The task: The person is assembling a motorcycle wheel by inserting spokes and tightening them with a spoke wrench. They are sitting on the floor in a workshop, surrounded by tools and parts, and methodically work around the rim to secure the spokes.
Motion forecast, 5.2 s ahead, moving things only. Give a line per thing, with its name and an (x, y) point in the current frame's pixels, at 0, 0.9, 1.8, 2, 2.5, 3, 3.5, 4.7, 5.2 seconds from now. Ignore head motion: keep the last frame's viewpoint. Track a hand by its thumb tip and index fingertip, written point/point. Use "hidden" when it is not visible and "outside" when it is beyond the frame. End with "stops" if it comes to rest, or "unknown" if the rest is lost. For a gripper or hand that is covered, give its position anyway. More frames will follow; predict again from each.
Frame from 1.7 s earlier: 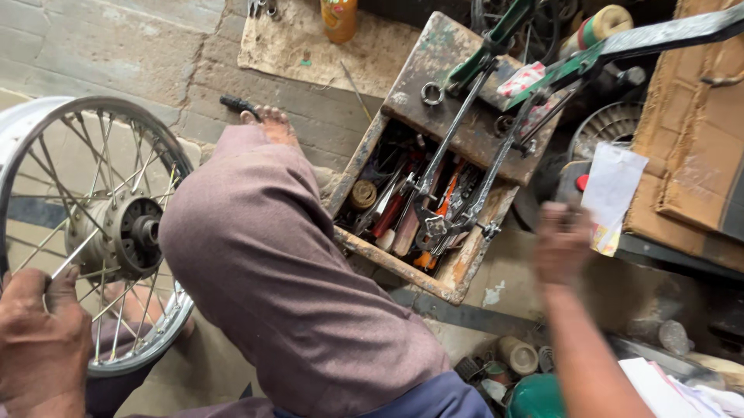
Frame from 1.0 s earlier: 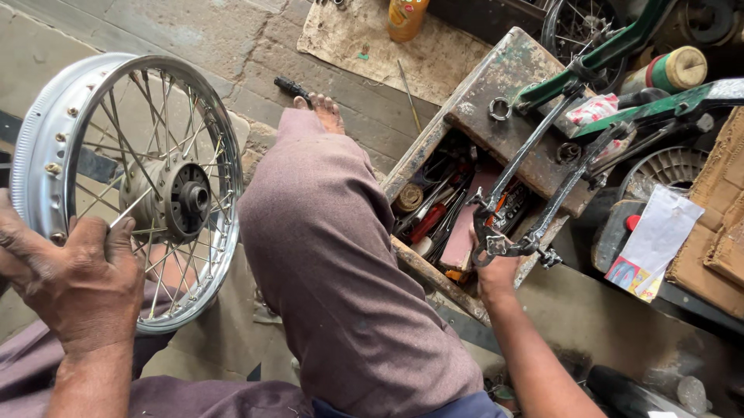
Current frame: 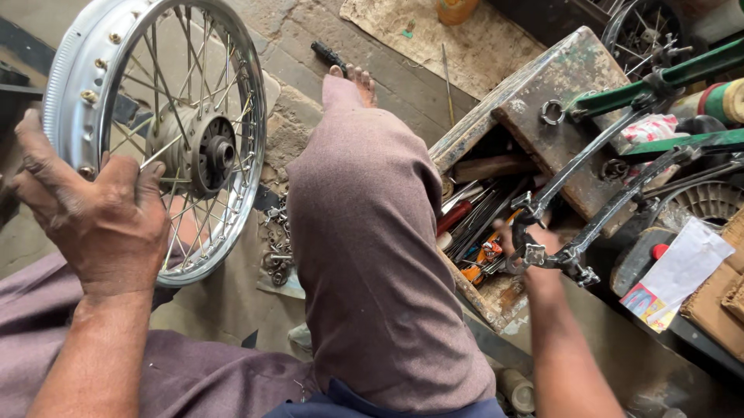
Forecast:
chrome spoked motorcycle wheel: (172, 145) (173, 157) (204, 257) (202, 238) outside stops
loose metal spoke: hidden hidden (622, 256) (520, 228) (353, 202) (272, 271) (272, 278) (238, 334) (407, 212)
small metal spoke nipple: hidden hidden hidden hidden hidden (353, 297) (347, 314) (354, 325) hidden
left hand: (156, 187)/(141, 187) (177, 194)/(160, 190) (210, 246)/(183, 229) (225, 241)/(227, 207) (264, 291)/(238, 262) (287, 264)/(290, 268) (269, 271)/(265, 258) (237, 322)/(247, 304) (220, 242)/(203, 224)
right hand: (495, 223)/(517, 224) (476, 202)/(492, 189) (715, 225)/(704, 222) (595, 197)/(586, 188) (424, 247)/(405, 230) (368, 299)/(347, 268) (354, 316)/(337, 275) (360, 339)/(348, 288) (431, 257)/(424, 242)

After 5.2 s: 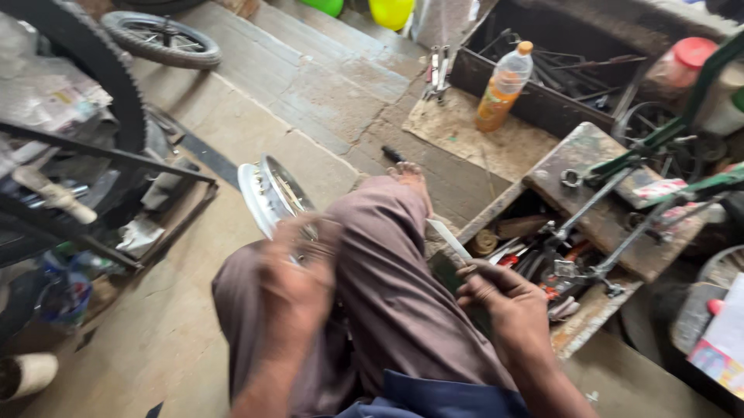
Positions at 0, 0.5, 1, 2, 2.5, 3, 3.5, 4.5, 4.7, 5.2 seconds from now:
chrome spoked motorcycle wheel: (281, 215) (304, 243) (271, 255) (242, 323) (286, 324) (257, 289) (267, 276) (264, 266) stops
loose metal spoke: (453, 244) (525, 252) hidden hidden hidden hidden hidden hidden hidden hidden
left hand: (330, 235)/(316, 231) (321, 245)/(301, 207) (289, 283)/(268, 249) (222, 335)/(188, 332) (280, 356)/(294, 366) (284, 327)/(299, 339) (319, 325)/(321, 323) (338, 276)/(339, 280) (349, 257)/(343, 258) (355, 269)/(338, 276)
right hand: (475, 280)/(468, 269) (517, 277)/(516, 269) (531, 286)/(536, 282) (328, 285)/(325, 283) (322, 289)/(323, 288) (333, 292)/(334, 287) (345, 294)/(346, 290) (372, 286)/(375, 282) (375, 282)/(381, 280) (382, 271)/(384, 270)

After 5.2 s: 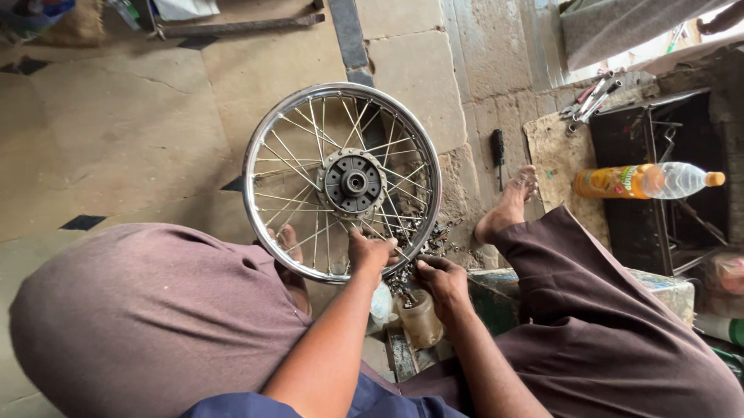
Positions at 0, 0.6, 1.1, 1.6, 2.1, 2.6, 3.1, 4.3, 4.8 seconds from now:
chrome spoked motorcycle wheel: (344, 183) (346, 183) (348, 181) (348, 181) (348, 182) (346, 181) (393, 183) (386, 224) (383, 248)
left hand: (397, 240)/(372, 229) (402, 239)/(396, 238) (404, 239)/(398, 236) (402, 239)/(395, 237) (388, 251)/(381, 247) (340, 240)/(337, 238) (402, 213)/(408, 225) (407, 265)/(411, 250) (423, 287)/(438, 267)
right hand: (421, 262)/(417, 258) (415, 256)/(416, 250) (426, 246)/(417, 257) (416, 253)/(416, 243) (415, 263)/(413, 258) (389, 272)/(390, 268) (510, 197)/(498, 202) (480, 226)/(469, 216) (472, 230)/(461, 218)

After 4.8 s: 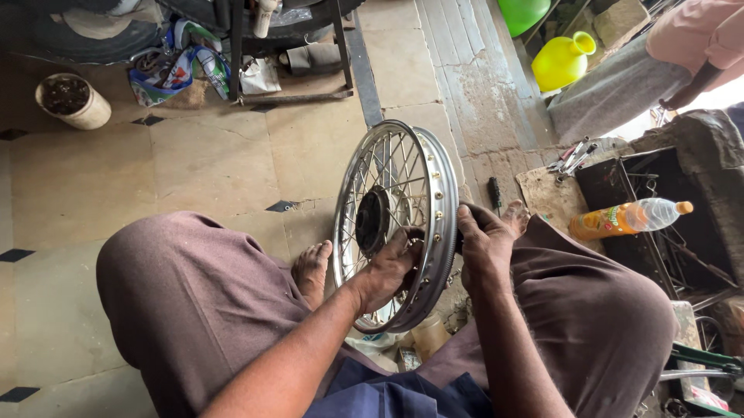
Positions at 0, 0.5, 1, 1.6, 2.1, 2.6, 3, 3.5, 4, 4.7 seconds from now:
chrome spoked motorcycle wheel: (395, 225) (394, 226) (393, 222) (398, 226) (400, 231) (406, 227) (406, 227) (395, 230) (393, 231) (384, 252)
left hand: (427, 254)/(438, 241) (426, 248)/(430, 230) (418, 235)/(426, 225) (416, 240)/(421, 231) (416, 243)/(420, 235) (431, 249)/(436, 236) (443, 249)/(452, 243) (426, 223)/(434, 212) (415, 215)/(433, 211) (392, 218)/(404, 209)
right hand: (462, 208)/(455, 204) (461, 208)/(451, 204) (472, 247)/(470, 237) (433, 266)/(432, 251) (425, 271)/(424, 258) (437, 260)/(447, 250) (451, 257)/(484, 217) (439, 235)/(453, 198) (434, 228)/(430, 217) (408, 220)/(396, 214)

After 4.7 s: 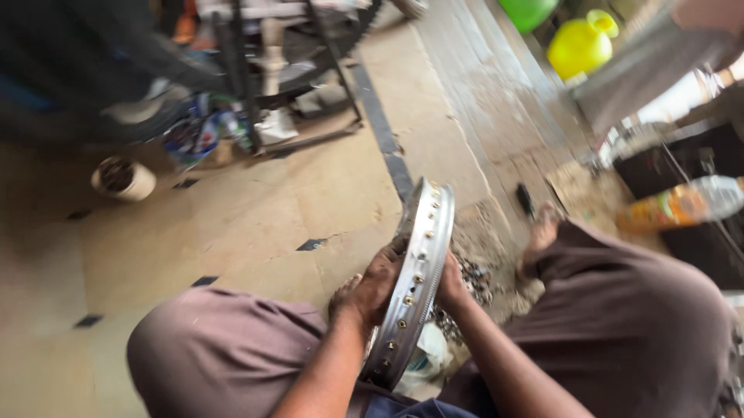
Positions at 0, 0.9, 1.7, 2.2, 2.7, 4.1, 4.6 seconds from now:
chrome spoked motorcycle wheel: (413, 284) (404, 284) (397, 283) (395, 283) (397, 283) (406, 281) (403, 284)
left hand: (414, 251)/(426, 239) (404, 261)/(420, 250) (396, 270)/(409, 247) (398, 263)/(411, 247) (400, 260)/(416, 249) (412, 257)/(427, 242) (387, 257)/(407, 244)
right hand: (433, 247)/(421, 242) (421, 246)/(406, 248) (403, 246)/(398, 245) (415, 246)/(401, 250) (412, 245)/(397, 246) (470, 249)/(468, 235) unknown

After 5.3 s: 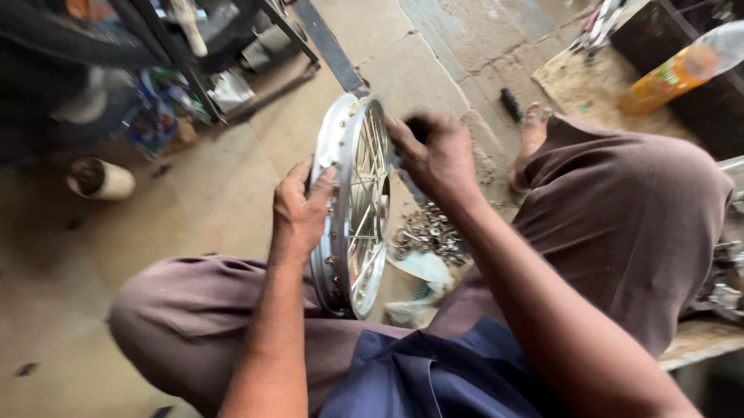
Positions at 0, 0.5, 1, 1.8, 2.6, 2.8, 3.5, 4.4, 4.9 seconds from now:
chrome spoked motorcycle wheel: (352, 206) (369, 203) (439, 204) (469, 157) (462, 192) (447, 184) (433, 187) (427, 185) (428, 183)
left hand: (330, 171)/(328, 160) (349, 167)/(356, 164) (405, 163)/(394, 167) (412, 128)/(402, 100) (612, 244)/(632, 220) (605, 227)/(633, 212) (601, 214)/(631, 208) (613, 213)/(620, 200) (595, 200)/(617, 191)
right hand: (386, 134)/(391, 152) (391, 122)/(383, 130) (477, 146)/(500, 121) outside/(729, 158) outside/(656, 187) (695, 207)/(638, 227) (643, 246)/(644, 225) (642, 255)/(644, 237) (656, 251)/(642, 243)

